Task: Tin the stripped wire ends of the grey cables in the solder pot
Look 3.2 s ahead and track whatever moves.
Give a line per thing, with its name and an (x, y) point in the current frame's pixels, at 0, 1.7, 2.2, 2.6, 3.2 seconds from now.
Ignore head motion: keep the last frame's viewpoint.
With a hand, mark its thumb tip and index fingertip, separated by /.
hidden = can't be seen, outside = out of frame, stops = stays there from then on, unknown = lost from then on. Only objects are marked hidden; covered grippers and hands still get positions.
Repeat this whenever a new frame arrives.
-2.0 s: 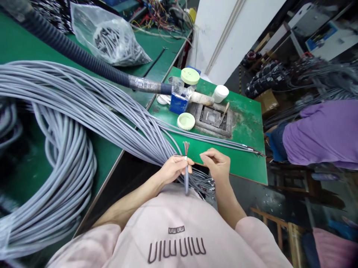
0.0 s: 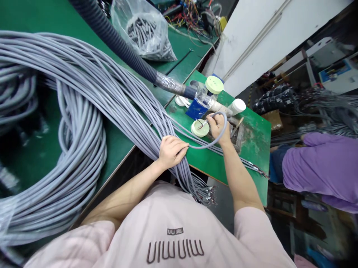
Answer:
grey cable with stripped wire ends: (225, 119) (243, 125) (219, 183) (210, 187) (207, 188)
left hand: (186, 148)/(189, 147) (186, 148)/(190, 146) (211, 173)/(212, 169) (212, 177)/(211, 175) (211, 172)/(201, 178)
right hand: (209, 117)/(206, 118) (243, 123)/(238, 124) (218, 187)/(215, 186) (213, 195)/(206, 193) (209, 190)/(208, 188)

